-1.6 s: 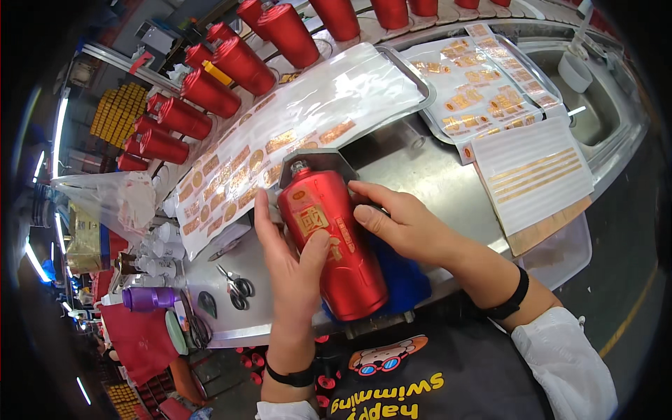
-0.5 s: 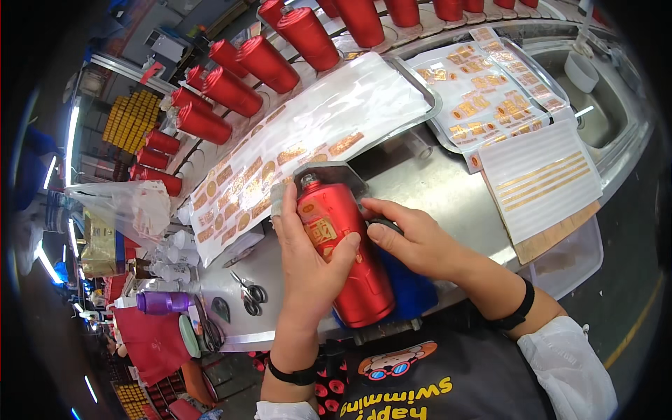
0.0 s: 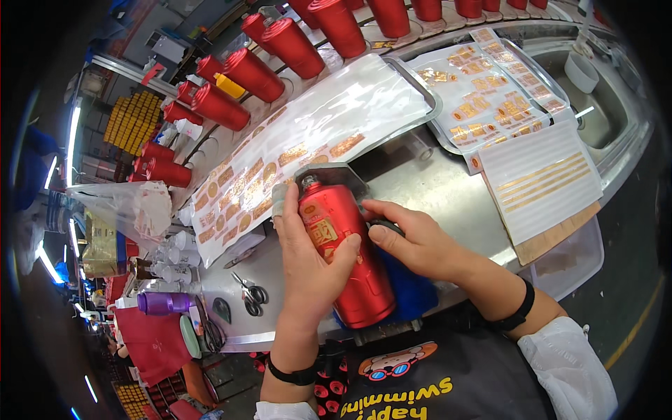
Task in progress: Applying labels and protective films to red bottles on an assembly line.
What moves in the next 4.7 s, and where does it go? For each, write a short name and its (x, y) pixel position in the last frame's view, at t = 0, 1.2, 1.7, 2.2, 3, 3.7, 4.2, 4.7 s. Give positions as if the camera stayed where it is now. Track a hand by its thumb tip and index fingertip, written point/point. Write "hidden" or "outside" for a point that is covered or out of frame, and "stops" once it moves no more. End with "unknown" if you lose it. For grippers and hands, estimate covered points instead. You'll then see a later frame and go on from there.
green plastic squeegee: (386, 227) (388, 227) (390, 227) (390, 228) (402, 243) (413, 249) (373, 192) (379, 196)
left hand: (350, 236)/(292, 187) (356, 244)/(294, 188) (348, 225)/(295, 181) (355, 244)/(297, 192) (315, 240)/(294, 204) (316, 250)/(290, 213) (307, 223)/(301, 201) (304, 229)/(298, 204)
right hand: (371, 232)/(367, 201) (374, 233)/(369, 204) (376, 232)/(371, 203) (377, 236)/(373, 202) (388, 232)/(385, 225) (399, 237)/(396, 225) (350, 182)/(349, 169) (352, 195)/(351, 181)

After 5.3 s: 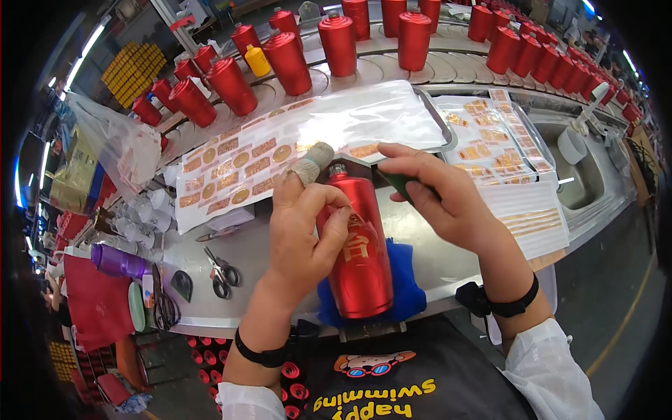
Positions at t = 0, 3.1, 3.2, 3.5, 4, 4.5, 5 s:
red bottle with gold characters: (355, 246) hidden hidden hidden (352, 260) stops
green plastic squeegee: (404, 184) hidden hidden (171, 415) (236, 417) (259, 419) outside
left hand: (340, 213)/(340, 203) (250, 413)/(230, 406) (250, 416)/(230, 409) outside outside outside outside
right hand: (403, 195)/(384, 173) (152, 350)/(143, 353) (150, 360)/(140, 360) (152, 416)/(132, 408) (218, 419)/(208, 417) outside outside

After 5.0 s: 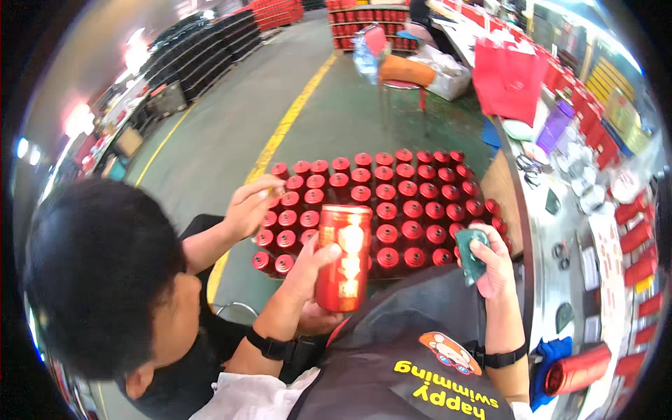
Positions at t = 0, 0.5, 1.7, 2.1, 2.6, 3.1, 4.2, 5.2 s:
green plastic squeegee: (470, 254) (484, 253) (481, 257) (482, 256) (483, 260) (476, 264) (496, 264) hidden
red bottle with gold labels and gold rim: (342, 257) (407, 281) (418, 299) (419, 301) (423, 299) hidden (425, 290) (442, 294)
left hand: (340, 250)/(347, 232) (425, 273)/(425, 255) (435, 305)/(426, 272) (434, 307)/(426, 274) (437, 304)/(435, 277) unknown
right hand: (473, 242)/(471, 228) (485, 244)/(487, 238) (478, 255)/(479, 249) (475, 255)/(479, 251) (477, 263)/(481, 255) (475, 267)/(480, 255) (497, 256)/(503, 248) (475, 266)/(459, 246)

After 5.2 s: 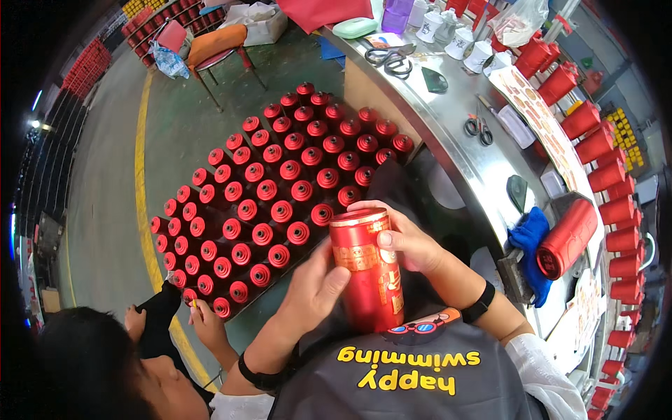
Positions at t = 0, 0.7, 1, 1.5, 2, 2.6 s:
red bottle with gold labels and gold rim: (368, 271) (364, 272) (364, 275) (358, 275) (352, 271) (367, 261)
left hand: (341, 263)/(334, 231) (329, 242)/(333, 226) (331, 242)/(338, 225) (307, 246)/(296, 219) (307, 235)/(335, 212) (325, 214)/(375, 217)
right hand: (381, 233)/(351, 205) (366, 248)/(344, 215) (362, 249)/(345, 218) (356, 251)/(343, 217) (344, 240)/(346, 210) (491, 169)/(492, 156)

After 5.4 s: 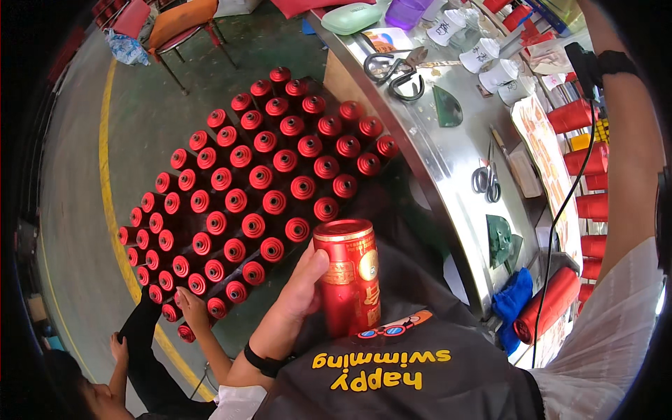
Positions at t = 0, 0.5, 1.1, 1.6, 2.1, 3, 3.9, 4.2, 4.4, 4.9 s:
red bottle with gold labels and gold rim: (349, 278) (350, 283) (350, 302) (367, 330) (373, 335) (371, 330) stops
left hand: (322, 254)/(350, 233) (325, 259)/(347, 235) (328, 276)/(357, 250) (349, 316)/(382, 277) (358, 319)/(389, 283) (357, 310)/(382, 279) stops

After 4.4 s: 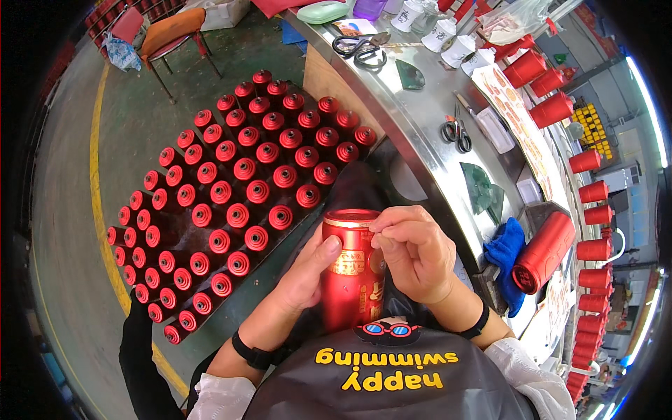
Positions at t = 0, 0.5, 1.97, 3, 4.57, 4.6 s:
left hand: (335, 237)/(360, 218) (334, 236)/(360, 220) (334, 236)/(360, 221) (353, 247)/(347, 222) stops
right hand: (382, 234)/(386, 228) (379, 234)/(389, 228) (380, 232)/(384, 230) (458, 159)/(456, 155) (384, 225)/(393, 218) (383, 225)/(392, 218)

